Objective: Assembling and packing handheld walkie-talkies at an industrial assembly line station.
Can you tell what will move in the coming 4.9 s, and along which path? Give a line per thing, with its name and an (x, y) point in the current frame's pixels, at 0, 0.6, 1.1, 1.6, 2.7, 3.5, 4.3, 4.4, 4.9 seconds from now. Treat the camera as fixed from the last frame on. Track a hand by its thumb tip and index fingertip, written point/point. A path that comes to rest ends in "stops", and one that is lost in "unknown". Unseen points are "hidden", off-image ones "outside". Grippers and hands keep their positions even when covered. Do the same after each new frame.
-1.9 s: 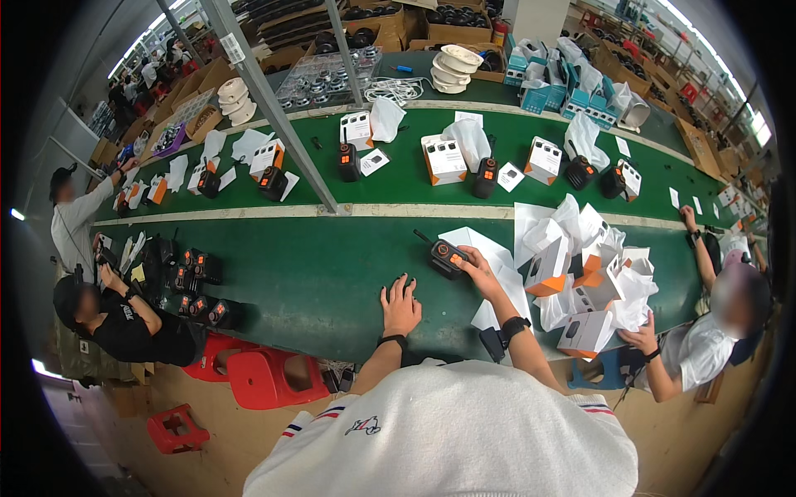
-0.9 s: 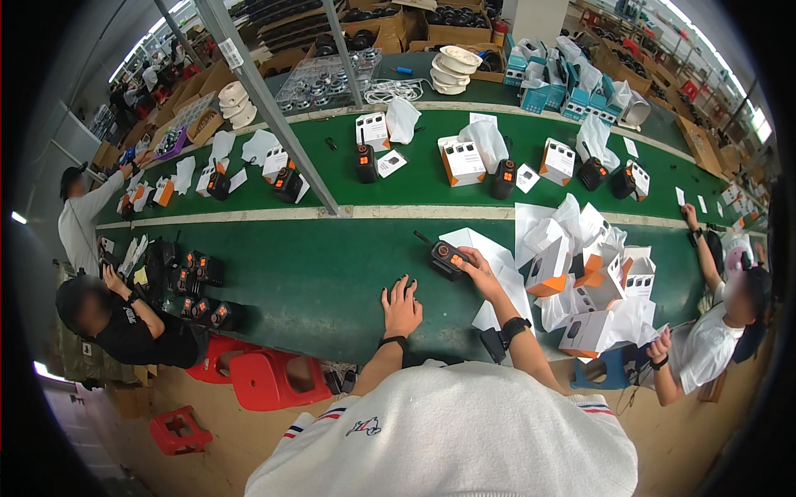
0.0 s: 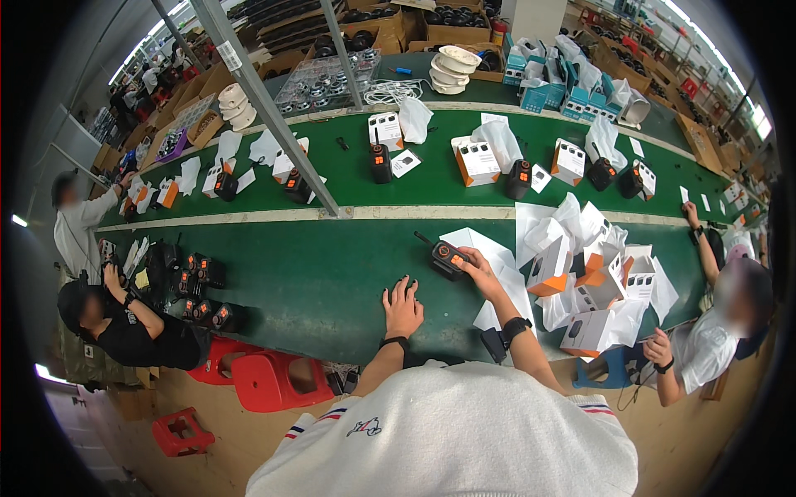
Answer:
black walkie-talkie with orange buttons: (446, 258) (449, 259) (403, 255) (343, 258) (305, 255) (284, 175) (278, 189) stops
black walkie-talkie with orange buttons: (381, 164) (381, 164) (381, 164) (381, 164) (381, 164) (381, 164) (410, 167) (412, 176) (396, 246)
right hand: (460, 263)/(458, 250) (461, 263)/(460, 250) (445, 261)/(444, 248) (416, 261)/(417, 248) (398, 260)/(403, 252) (368, 179)/(378, 178) (411, 176)/(420, 165) (415, 182)/(424, 174) (408, 266)/(413, 252)

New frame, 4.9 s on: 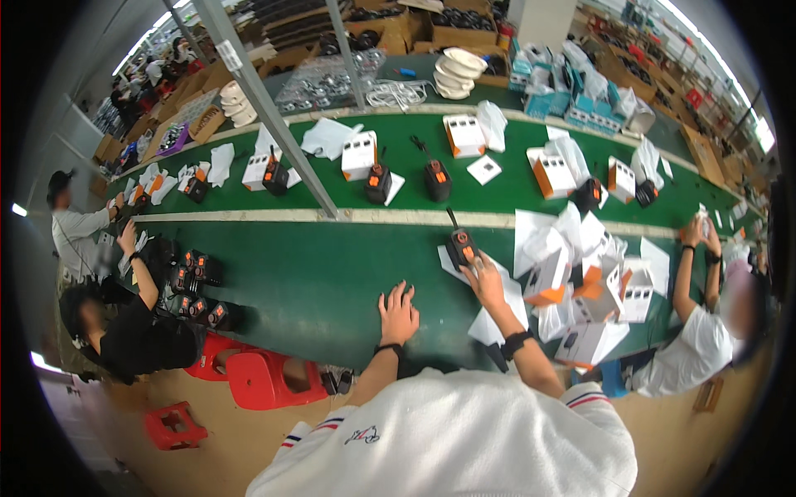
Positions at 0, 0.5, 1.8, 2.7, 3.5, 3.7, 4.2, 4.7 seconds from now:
black walkie-talkie with orange buttons: (463, 248) (454, 245) (441, 242) (435, 241) (433, 240) stops
left hand: (412, 310)/(412, 291) (405, 305)/(405, 287) (397, 303)/(396, 283) unknown
right hand: (463, 269)/(469, 255) (459, 266)/(464, 256) (449, 262)/(455, 250) (444, 261)/(451, 250) (441, 260)/(449, 250) stops

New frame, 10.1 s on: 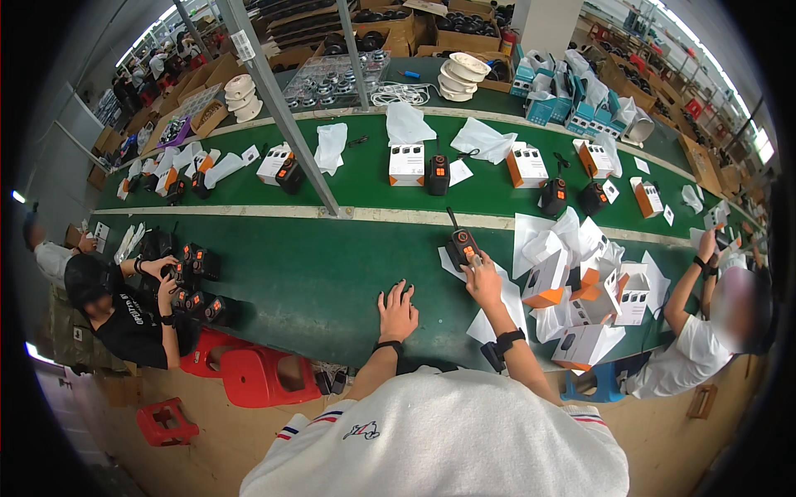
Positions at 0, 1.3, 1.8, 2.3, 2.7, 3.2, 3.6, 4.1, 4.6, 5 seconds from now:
black walkie-talkie with orange buttons: (438, 175) (438, 175) (438, 175) (438, 175) (438, 175) (438, 175) (438, 175) (438, 175) (438, 175) (541, 182)
right hand: (464, 267)/(471, 258) (463, 268)/(470, 258) (464, 267)/(470, 257) (463, 267)/(470, 258) (463, 266)/(470, 256) (462, 266)/(469, 256) (462, 266)/(468, 256) (462, 266)/(467, 256) (460, 260)/(470, 253) (509, 197)/(534, 194)

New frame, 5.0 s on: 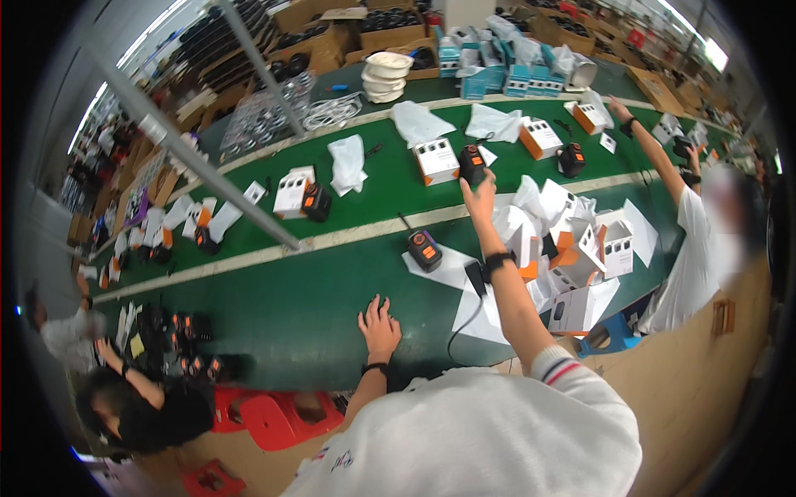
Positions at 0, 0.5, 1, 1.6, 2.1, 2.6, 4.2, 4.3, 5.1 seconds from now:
black walkie-talkie with orange buttons: (424, 250) (424, 250) (424, 250) (424, 250) (408, 258) (394, 265) (318, 272) (310, 273) (218, 206)
black walkie-talkie with orange buttons: (473, 165) (464, 146) (459, 150) (477, 159) (464, 152) stops
right hand: (457, 182)/(483, 171) (440, 180)/(453, 172) (440, 187)/(463, 175) (486, 171)/(491, 176) (413, 268)/(417, 248) (412, 264)/(415, 249) (386, 271)/(393, 253) (384, 271)/(393, 252) (286, 230)/(302, 202)

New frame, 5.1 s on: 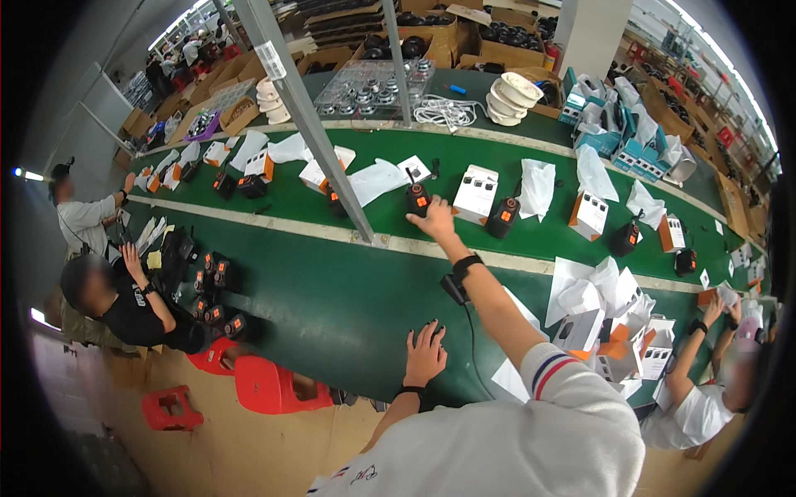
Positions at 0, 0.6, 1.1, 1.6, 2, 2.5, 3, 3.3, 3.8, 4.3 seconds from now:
black walkie-talkie with orange buttons: (502, 217) (516, 224) (478, 300) (470, 295) (462, 284) (458, 272) (457, 267) stops
left hand: (438, 348)/(440, 330) (432, 346)/(434, 328) (418, 341)/(420, 321) (410, 340)/(412, 321) (407, 333)/(409, 314) (403, 324)/(406, 304) (403, 312)/(408, 296) stops
right hand: (409, 217)/(434, 195) (503, 233)/(519, 218) (470, 314)/(484, 303) (457, 311)/(468, 300) (453, 303)/(463, 292) (447, 292)/(452, 276) (444, 282)/(450, 264) stops

